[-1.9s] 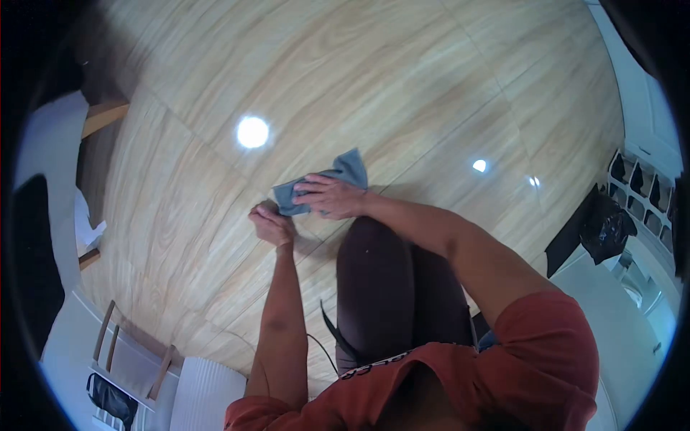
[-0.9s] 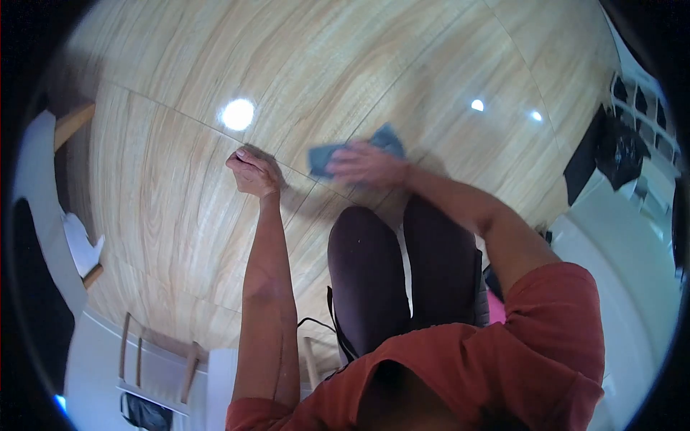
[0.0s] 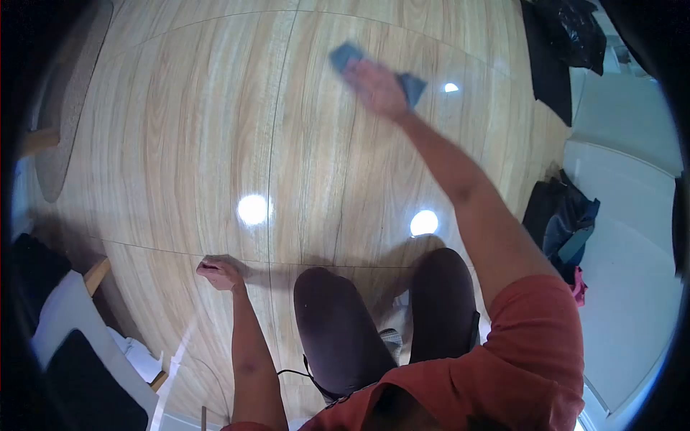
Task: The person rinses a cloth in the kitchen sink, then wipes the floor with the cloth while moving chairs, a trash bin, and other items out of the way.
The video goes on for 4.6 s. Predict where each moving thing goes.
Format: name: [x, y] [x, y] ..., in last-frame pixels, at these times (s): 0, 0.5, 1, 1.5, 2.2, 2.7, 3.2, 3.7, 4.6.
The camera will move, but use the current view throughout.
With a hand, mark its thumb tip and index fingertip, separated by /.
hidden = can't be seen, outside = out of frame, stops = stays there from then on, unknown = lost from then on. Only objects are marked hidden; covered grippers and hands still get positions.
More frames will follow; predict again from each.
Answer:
gray-blue cloth: [375, 75] [397, 245] [494, 101] [540, 127] [495, 166] [490, 211] [284, 238] [476, 238] [497, 284]
left hand: [205, 258]/[204, 260] [338, 160]/[336, 146] [442, 167]/[446, 157] [471, 169]/[472, 159] [478, 174]/[475, 165] [340, 270]/[336, 268] [308, 273]/[305, 270] [314, 274]/[308, 271] [571, 248]/[588, 253]
right hand: [355, 93]/[345, 74] [405, 256]/[388, 258] [476, 107]/[479, 89] [531, 117]/[538, 110] [483, 177]/[484, 164] [472, 213]/[478, 201] [278, 265]/[261, 260] [460, 248]/[468, 231] [484, 290]/[497, 277]

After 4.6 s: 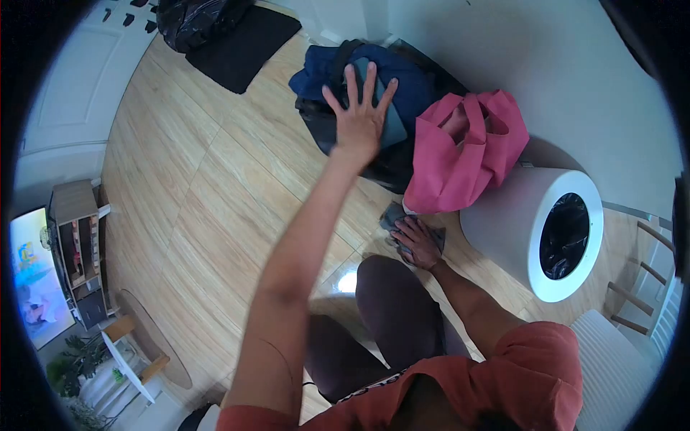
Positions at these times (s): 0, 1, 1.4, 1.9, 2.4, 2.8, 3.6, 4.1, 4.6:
gray-blue cloth: [410, 231] [411, 231] [404, 242] [404, 242] [404, 242] [404, 242] [336, 136] [457, 126] [405, 244]
pink tote bag: [461, 149] [461, 149] [461, 140] [386, 99] [188, 198] [219, 287] [233, 273] stops
bundle of black and denim bags with teal phone: [369, 110] [373, 114] [362, 119] [291, 192] [287, 277] [277, 302] [303, 289] [304, 290] [296, 289]
left hand: [371, 121]/[393, 81] [338, 103]/[361, 65] [315, 128]/[334, 84] [248, 270]/[214, 243] [267, 362]/[233, 349] [265, 405]/[221, 393] [314, 371]/[275, 360] [312, 374]/[276, 368] [306, 381]/[269, 372]
right hand: [397, 252]/[389, 231] [397, 254]/[394, 235] [424, 179]/[452, 153] [391, 81]/[397, 62] [197, 236]/[188, 239] [220, 283]/[213, 289] [330, 149]/[324, 134] [447, 120]/[462, 113] [397, 257]/[394, 241]

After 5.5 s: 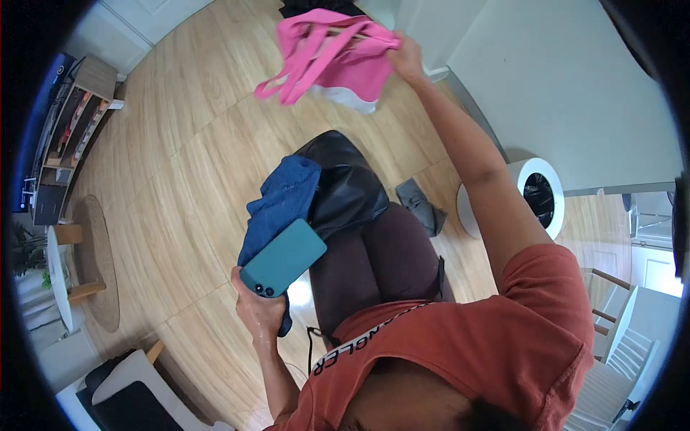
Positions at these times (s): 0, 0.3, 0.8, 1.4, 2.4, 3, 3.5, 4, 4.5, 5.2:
gray-blue cloth: [420, 208] [420, 208] [420, 208] [420, 208] [420, 208] [420, 208] [420, 208] [420, 208] [417, 206] [472, 283]
pink tote bag: [335, 58] [412, 52] [405, 56] [405, 56] [405, 56] [355, 71] [422, 43] [397, 71] [395, 78] [395, 78]
bundle of black and denim bags with teal phone: [307, 205] [308, 202] [295, 198] [361, 135] [437, 91] [432, 101] [432, 107] [434, 114] [429, 114] [429, 114]
left hand: [276, 286]/[237, 266] [280, 282]/[240, 260] [262, 271]/[221, 244] [308, 159]/[278, 106] [403, 84]/[398, 51] [349, 99]/[338, 98] [413, 60]/[407, 35] [410, 94]/[416, 69] [423, 106]/[429, 89] [505, 230]/[512, 228]
right hand: [385, 49]/[386, 37] [439, 50]/[446, 45] [327, 212]/[326, 178] [418, 127]/[414, 134] [422, 85]/[429, 51] [440, 102]/[447, 71] [441, 99]/[454, 74] [439, 92]/[465, 73] [417, 207]/[410, 198] [468, 254]/[475, 251]

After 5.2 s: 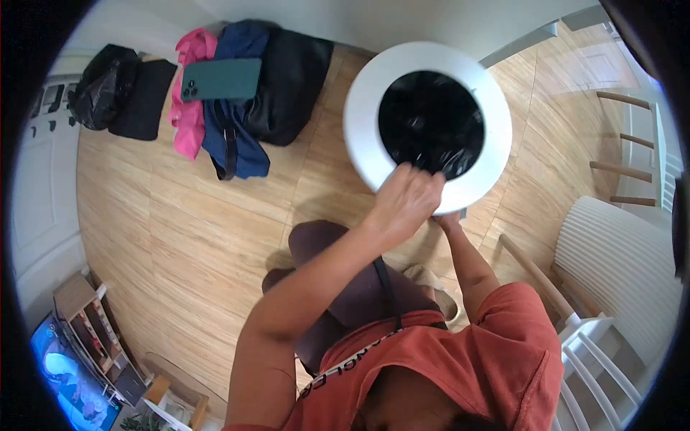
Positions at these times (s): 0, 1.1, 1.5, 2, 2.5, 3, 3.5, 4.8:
gray-blue cloth: [457, 214] [473, 162] [326, 176] [276, 221] [253, 253] [286, 337] [247, 332] [356, 396]
white trash bin: [427, 127] [377, 88] [374, 81] stops
left hand: [418, 198]/[425, 191] [356, 153]/[375, 134] [343, 158]/[358, 127] [276, 294]/[257, 286] [317, 340]/[312, 354] [327, 341]/[315, 357] [326, 344]/[315, 360] [385, 352]/[386, 365]
right hand: [427, 195]/[436, 182] [454, 157]/[476, 147] [334, 191]/[330, 165] [277, 239]/[256, 242] [252, 281]/[235, 279] [294, 359]/[284, 364] [251, 348]/[248, 353] [364, 407]/[360, 409]

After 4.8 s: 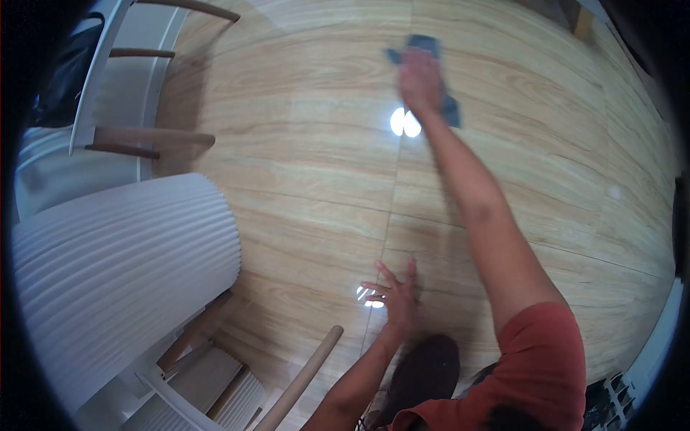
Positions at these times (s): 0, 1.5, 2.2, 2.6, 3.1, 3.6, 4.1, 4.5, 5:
gray-blue cloth: [425, 78] [470, 330] [304, 235] [320, 292] [506, 330] [501, 376] [422, 335] [401, 378] [402, 319]
left hand: [422, 305]/[409, 260] [403, 343]/[373, 317] [390, 336]/[376, 313] [392, 330]/[381, 310] [394, 349]/[382, 314] [391, 344]/[380, 311] [394, 366]/[374, 358] [371, 378]/[344, 368] [372, 374]/[347, 349]
right hand: [408, 68]/[413, 54] [461, 340]/[454, 328] [285, 245]/[285, 225] [311, 300]/[307, 289] [500, 323]/[510, 317] [494, 375]/[503, 366] [405, 337]/[411, 324] [394, 381]/[392, 376] [381, 316]/[391, 303]

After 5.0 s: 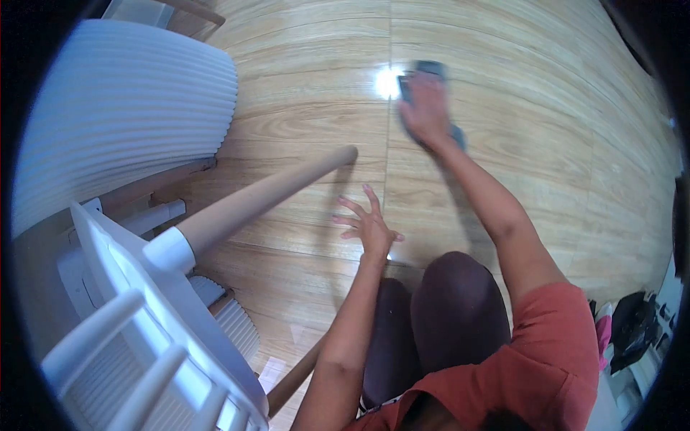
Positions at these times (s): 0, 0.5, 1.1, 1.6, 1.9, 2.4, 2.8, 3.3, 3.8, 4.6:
gray-blue cloth: [429, 103] [325, 106] [519, 179] [554, 252] [573, 281] [566, 290] [370, 214] [472, 308] [388, 327] [472, 343]
white chair with wooden legs: [167, 312] [167, 312] [167, 312] [167, 312] [167, 312] [167, 312] [167, 312] [167, 312] [167, 312] [196, 362]
left hand: [402, 237]/[364, 185] [399, 238]/[364, 186] [402, 237]/[366, 184] [395, 238]/[367, 185] [393, 234]/[365, 183] [394, 237]/[362, 185] [406, 310]/[394, 290] [360, 340]/[337, 316] [360, 338]/[332, 311] [311, 403]/[304, 406]
right hand: [404, 103]/[412, 80] [317, 120]/[305, 104] [507, 176]/[518, 159] [547, 246]/[560, 236] [574, 272]/[584, 271] [567, 277]/[576, 280] [353, 230]/[352, 205] [461, 304]/[473, 294] [373, 329]/[384, 315] [459, 340]/[485, 332]

